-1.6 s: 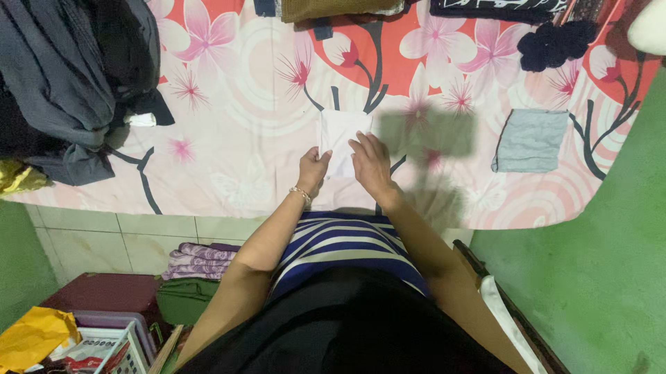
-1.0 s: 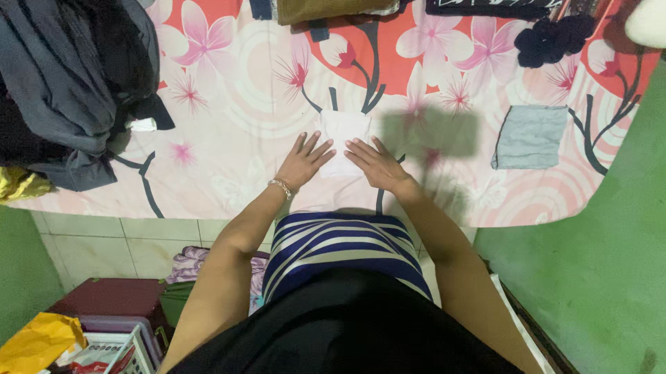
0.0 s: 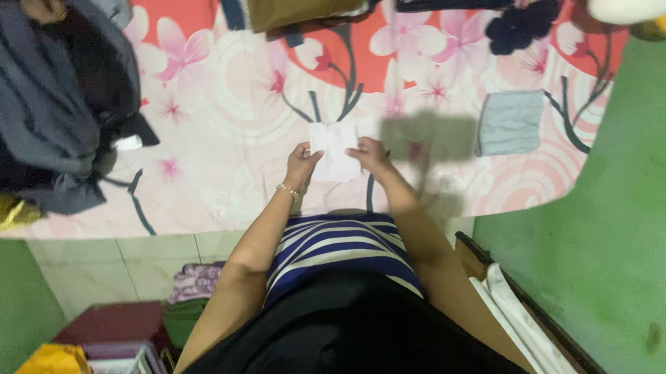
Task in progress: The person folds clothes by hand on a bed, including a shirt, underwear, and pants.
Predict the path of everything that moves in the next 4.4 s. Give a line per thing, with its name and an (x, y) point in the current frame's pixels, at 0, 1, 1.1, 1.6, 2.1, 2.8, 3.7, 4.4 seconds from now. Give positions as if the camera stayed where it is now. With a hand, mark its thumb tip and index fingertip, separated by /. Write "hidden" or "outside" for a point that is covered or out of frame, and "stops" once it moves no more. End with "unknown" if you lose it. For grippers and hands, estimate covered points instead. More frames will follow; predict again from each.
white folded underwear: (335, 151) (454, 118) (456, 115) (464, 102) (467, 89) (460, 91) stops
black pants: (94, 73) (94, 73) (94, 73) (94, 73) (94, 73) (10, 85) (119, 128) (261, 154)
left hand: (322, 152)/(318, 145) (424, 145)/(417, 131) (415, 152)/(410, 139) (316, 146)/(310, 137) (73, 139)/(51, 161) (38, 137)/(33, 144) (234, 240)/(227, 214) (128, 201)/(161, 155)
right hand: (348, 148)/(354, 146) (479, 120)/(489, 109) (482, 121)/(492, 108) (469, 104)/(492, 90) (442, 109)/(458, 95) (387, 105)/(390, 90) (231, 184)/(213, 177) (288, 191)/(274, 187)

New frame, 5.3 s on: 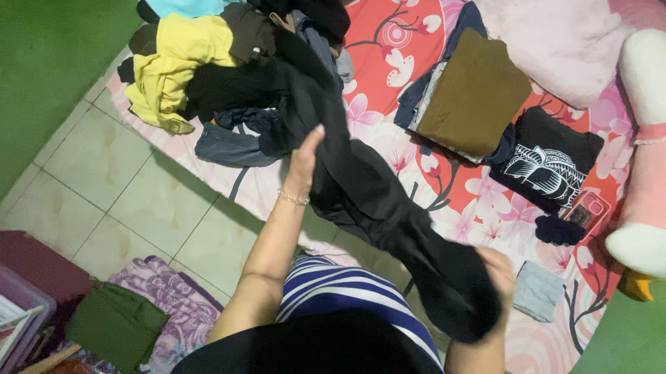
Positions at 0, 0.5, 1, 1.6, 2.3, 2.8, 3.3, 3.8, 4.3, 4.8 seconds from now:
black pants: (390, 218) (357, 205) (343, 260) (307, 180) (306, 146) (279, 211) (310, 344) outside outside (302, 361)
left hand: (319, 132)/(331, 128) (378, 233)/(379, 200) (130, 156)/(146, 112) (136, 52)/(156, 54) (305, 227)/(294, 198) (290, 209)/(289, 194) (294, 294)/(303, 298) (228, 301)/(231, 289) (215, 294)/(212, 282) (253, 270)/(260, 259)
right hand: (457, 257)/(448, 249) (425, 201)/(396, 185) (548, 188)/(538, 160) (447, 26)/(439, 46) (346, 201)/(347, 186) (303, 254)/(289, 236) (323, 314)/(299, 307) (338, 298)/(332, 279) (358, 274)/(356, 271) (376, 253)/(378, 247)

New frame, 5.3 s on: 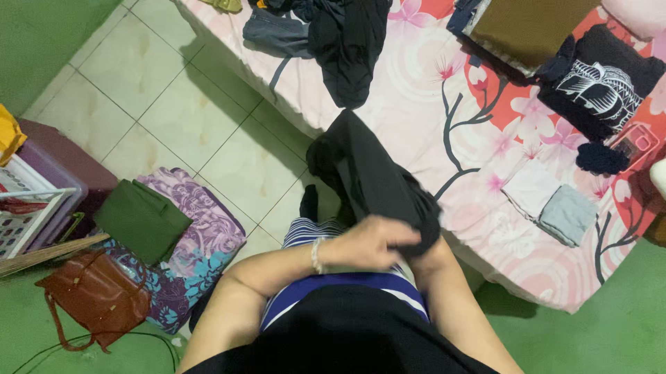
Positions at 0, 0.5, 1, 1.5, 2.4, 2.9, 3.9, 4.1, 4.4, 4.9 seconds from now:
black pants: (377, 185) (365, 177) (383, 195) (375, 180) (342, 179) (341, 166) (385, 169) (375, 169) (359, 186) (382, 188)
left hand: (396, 252)/(417, 233) (358, 176)/(354, 151) (388, 265)/(408, 253) (389, 258)/(403, 248) (208, 116)/(220, 113) (331, 135)/(346, 136) (292, 166)/(304, 163) (296, 159)/(310, 158) (386, 216)/(375, 224) (375, 190)/(366, 188)
right hand: (354, 174)/(352, 165) (341, 167)/(335, 156) (347, 169)/(338, 159) (354, 171)/(344, 161) (571, 250)/(572, 239) (358, 219)/(364, 184) (474, 142)/(459, 135) (461, 143)/(451, 138) (355, 185)/(347, 172) (360, 168)/(351, 153)

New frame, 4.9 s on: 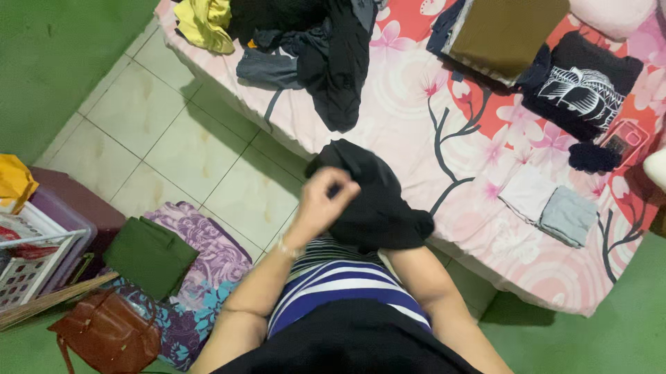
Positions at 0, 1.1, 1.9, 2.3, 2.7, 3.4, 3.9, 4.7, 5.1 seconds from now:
black pants: (369, 197) (376, 177) (364, 214) (357, 218) (316, 187) (314, 173) (371, 198) (390, 214) (332, 178)
left hand: (361, 199)/(353, 198) (392, 251)/(392, 241) (331, 221)/(320, 205) (223, 162)/(235, 166) (253, 170)/(278, 173) (279, 183)/(325, 162) (296, 223)/(297, 205) (289, 237)/(279, 215) (197, 149)/(184, 138)
right hand: (348, 180)/(339, 166) (363, 168)/(356, 152) (364, 207)/(354, 197) (547, 231)/(545, 224) (406, 236)/(402, 221) (327, 216)/(329, 212) (433, 194)/(437, 190) (501, 209)/(510, 208) (485, 203)/(497, 191)

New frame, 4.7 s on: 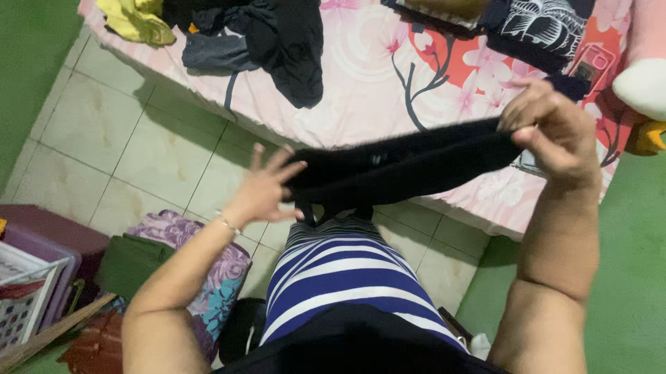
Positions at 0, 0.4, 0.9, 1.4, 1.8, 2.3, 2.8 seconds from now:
black pants: (395, 168) (329, 144) (305, 135) (313, 158) (315, 164) (321, 180) (320, 145)
left hand: (297, 215)/(282, 196) (178, 145)/(162, 136) (146, 143)/(133, 141) (183, 182)/(178, 164) (167, 207)/(149, 189) (195, 237)/(185, 221) (239, 146)/(224, 125)
right hand: (514, 135)/(523, 132) (493, 134)/(504, 117) (446, 106)/(464, 97) (442, 137)/(438, 127) (499, 127)/(511, 123) (496, 163)/(494, 156) (398, 96)/(406, 83)

